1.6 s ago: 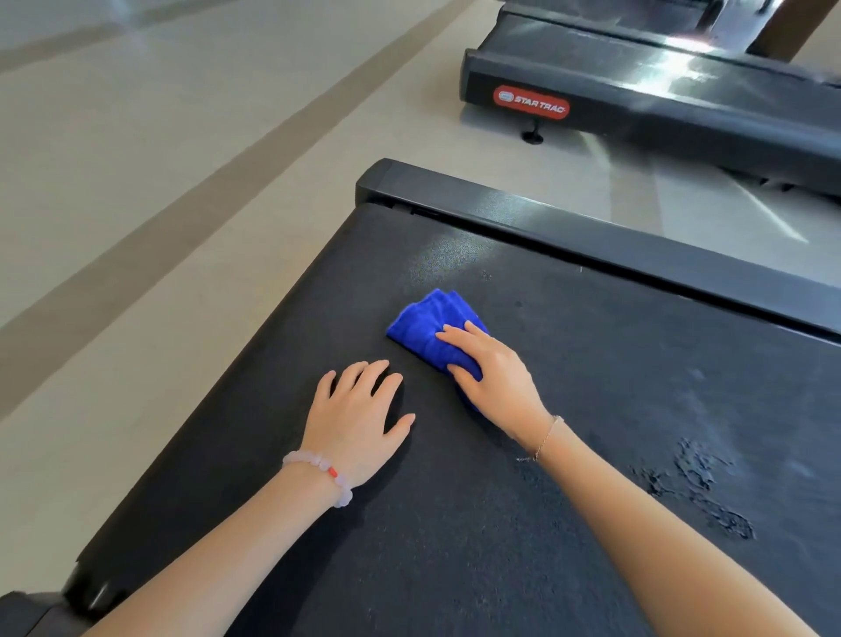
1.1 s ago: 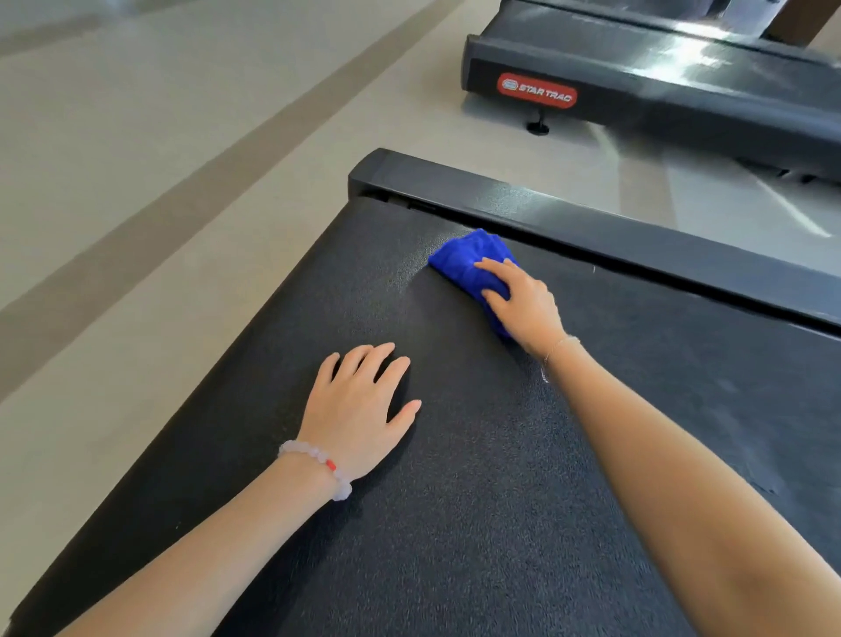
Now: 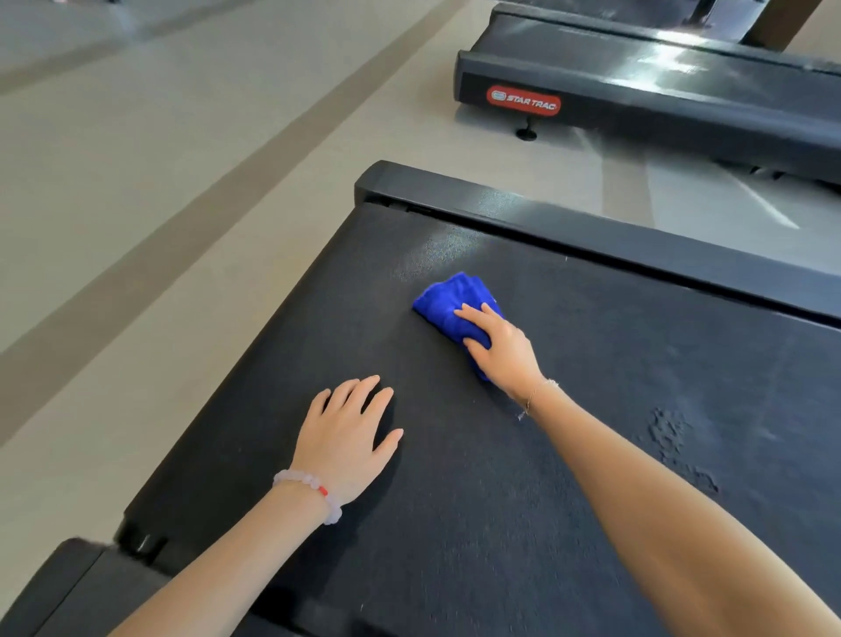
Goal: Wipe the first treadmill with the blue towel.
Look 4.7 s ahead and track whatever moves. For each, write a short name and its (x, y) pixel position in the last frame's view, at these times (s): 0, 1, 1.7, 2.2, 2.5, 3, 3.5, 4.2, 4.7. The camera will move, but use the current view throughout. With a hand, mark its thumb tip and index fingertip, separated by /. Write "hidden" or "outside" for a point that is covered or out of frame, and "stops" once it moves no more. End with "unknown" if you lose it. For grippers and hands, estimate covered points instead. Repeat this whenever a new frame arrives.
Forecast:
blue towel: (459, 309) (347, 482) (283, 551) (373, 481) (389, 467) (424, 393) (466, 337) (496, 280) (508, 255)
left hand: (392, 431)/(378, 406) (218, 617)/(213, 553) (164, 636)/(172, 571) (296, 588)/(296, 520) (337, 561)/(335, 511) (367, 548)/(349, 498) (462, 519)/(411, 452) (480, 449)/(432, 416) (472, 438)/(433, 418)
right hand: (470, 338)/(457, 311) (373, 527)/(348, 490) (316, 600)/(284, 560) (402, 523)/(377, 484) (413, 512)/(393, 471) (446, 425)/(428, 395) (484, 358)/(465, 332) (511, 295)/(497, 272) (515, 272)/(507, 248)

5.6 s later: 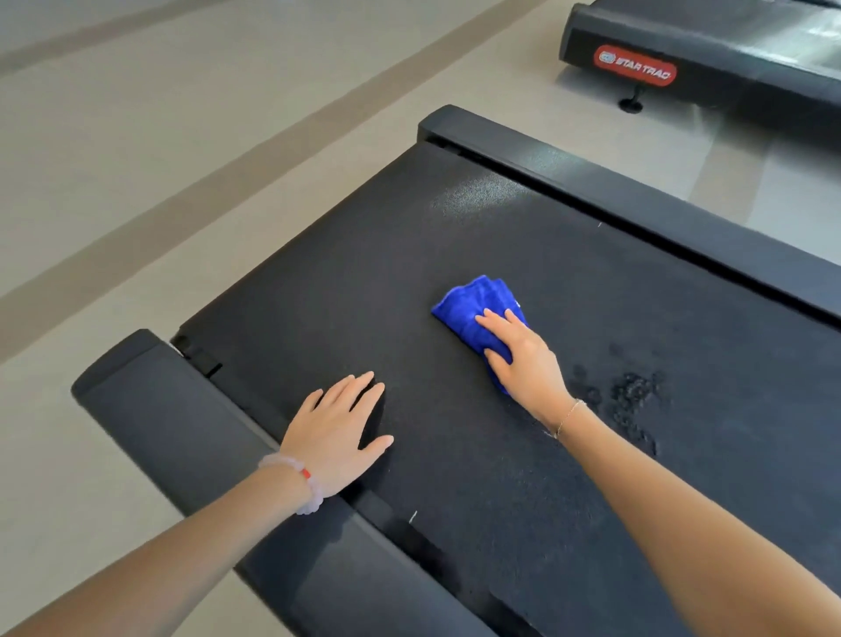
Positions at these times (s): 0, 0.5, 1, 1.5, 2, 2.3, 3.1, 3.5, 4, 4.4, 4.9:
blue towel: (480, 313) (398, 426) (390, 460) (389, 460) (455, 452) (482, 412) (570, 269) (598, 245) (621, 244) (613, 297) (576, 395)
left hand: (393, 424)/(381, 373) (364, 490)/(351, 420) (362, 515)/(337, 436) (362, 515)/(336, 435) (414, 519)/(383, 441) (472, 497)/(429, 423) (534, 403)/(495, 345) (543, 392)/(506, 335) (548, 396)/(507, 337) (540, 393)/(506, 340) (505, 513)/(477, 435)
right hand: (492, 347)/(480, 316) (409, 475)/(394, 432) (402, 506)/(387, 461) (401, 505)/(388, 461) (477, 494)/(458, 451) (504, 448)/(486, 411) (584, 292)/(571, 266) (607, 263)/(599, 239) (631, 264)/(621, 239) (625, 324)/(612, 294) (592, 432)/(575, 396)

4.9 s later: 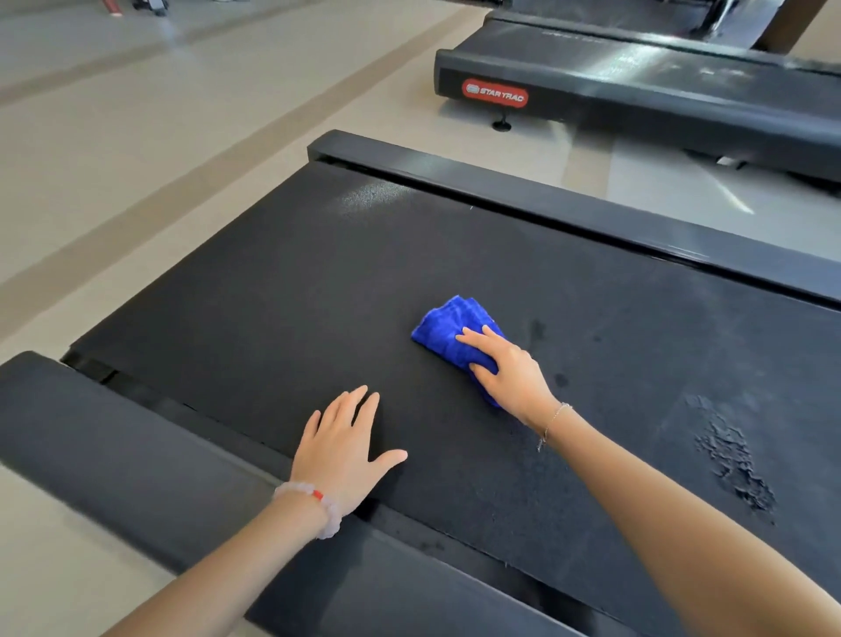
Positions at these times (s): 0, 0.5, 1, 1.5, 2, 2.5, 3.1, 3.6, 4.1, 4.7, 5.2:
blue towel: (457, 334) (434, 366) (400, 442) (418, 468) (491, 383) (522, 295) (540, 237) (546, 229) (550, 283) (524, 395) (513, 491)
left hand: (403, 437)/(373, 379) (385, 492)/(357, 422) (381, 508)/(339, 443) (404, 522)/(361, 452) (474, 480)/(432, 418) (523, 390)/(490, 340) (539, 365)/(495, 328) (536, 362)/(496, 328) (523, 366)/(490, 330) (487, 525)/(456, 458) (492, 565)/(448, 487)
right hand: (476, 362)/(457, 335) (453, 398)/(433, 367) (428, 481)/(404, 444) (445, 503)/(421, 465) (516, 413)/(501, 387) (541, 316)/(529, 298) (551, 251)/(544, 237) (559, 246)/(550, 230) (565, 307)/(554, 286) (549, 427)/(532, 403) (549, 537)/(524, 503)

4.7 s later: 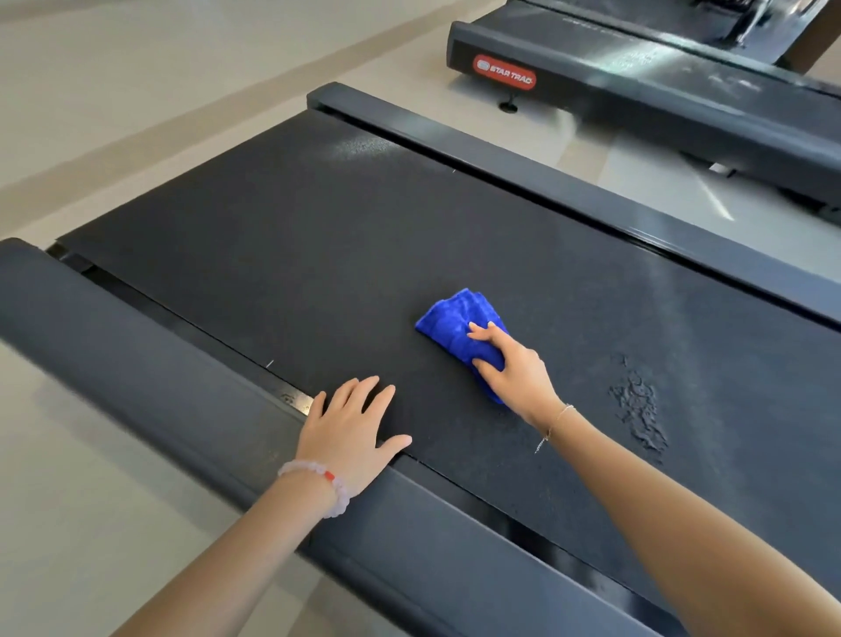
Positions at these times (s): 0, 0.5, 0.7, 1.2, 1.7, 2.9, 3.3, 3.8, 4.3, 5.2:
blue towel: (464, 330) (436, 402) (437, 429) (493, 436) (509, 419) (564, 253) (574, 228) (612, 237) (620, 261) (611, 389)
left hand: (408, 426)/(392, 372) (406, 457)/(380, 394) (408, 463)/(376, 395) (439, 476)/(408, 404) (469, 491)/(444, 426) (549, 364)/(523, 318) (562, 346)/(535, 306) (583, 350)/(533, 308) (566, 354)/(529, 313) (548, 539)/(507, 467)
right hand: (481, 360)/(470, 337) (461, 444)/(444, 413) (468, 478)/(445, 445) (517, 481)/(501, 449) (537, 456)/(518, 424) (582, 274)/(566, 254) (588, 245)/(575, 228) (629, 254)/(618, 238) (636, 284)/(624, 263) (637, 427)/(616, 398)

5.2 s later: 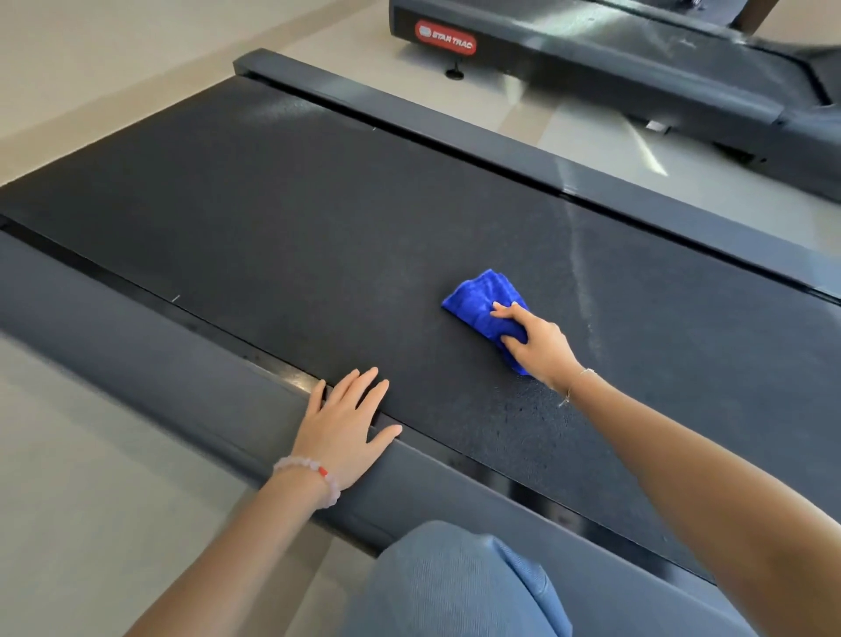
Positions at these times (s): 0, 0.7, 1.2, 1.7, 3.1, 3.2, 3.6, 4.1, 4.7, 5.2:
blue towel: (488, 307) (450, 383) (452, 423) (466, 424) (565, 239) (568, 231) (574, 209) (603, 217) (599, 273) (585, 356)
left hand: (403, 419)/(387, 374) (401, 422)/(377, 367) (399, 424)/(371, 364) (415, 436)/(394, 384) (537, 352)/(514, 308) (542, 346)/(517, 304) (548, 348)/(516, 327) (544, 349)/(508, 333) (537, 429)/(499, 400) (548, 443)/(518, 381)
right hand: (509, 338)/(492, 315) (477, 422)/(456, 395) (489, 464)/(456, 435) (501, 461)/(474, 434) (586, 256)/(570, 237) (587, 249)/(572, 231) (590, 224)/(576, 207) (622, 234)/(608, 217) (622, 300)/(605, 276) (613, 393)/(593, 364)

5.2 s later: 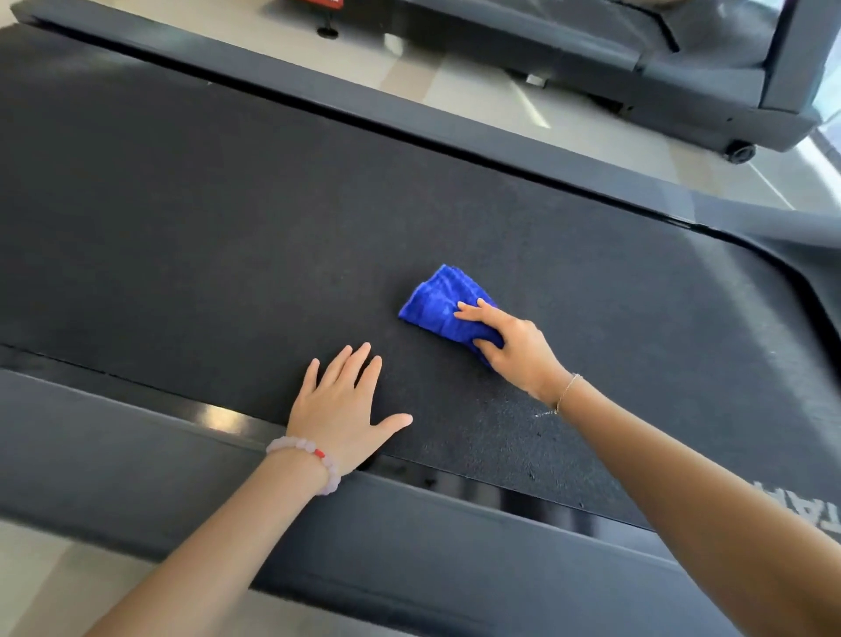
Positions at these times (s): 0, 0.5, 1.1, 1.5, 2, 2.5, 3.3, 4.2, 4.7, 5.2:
blue towel: (449, 306) (460, 416) (524, 437) (528, 324) (527, 230) (544, 192) (578, 260) (605, 440) (631, 430) (644, 309)
left hand: (409, 404)/(377, 344) (417, 452)/(390, 389) (476, 469)/(457, 404) (469, 451)/(450, 399) (502, 367)/(477, 327) (526, 347)/(495, 323) (532, 383)/(500, 355) (529, 479)/(520, 429) (541, 477)/(535, 429) (595, 410)/(561, 377)
right hand: (481, 341)/(457, 314) (499, 459)/(469, 426) (565, 476)/(535, 444) (558, 354)/(536, 329) (551, 250)/(534, 230) (561, 208)/(547, 190) (603, 285)/(584, 262) (642, 489)/(619, 455) (669, 476)/(648, 441) (670, 339)/(653, 313)

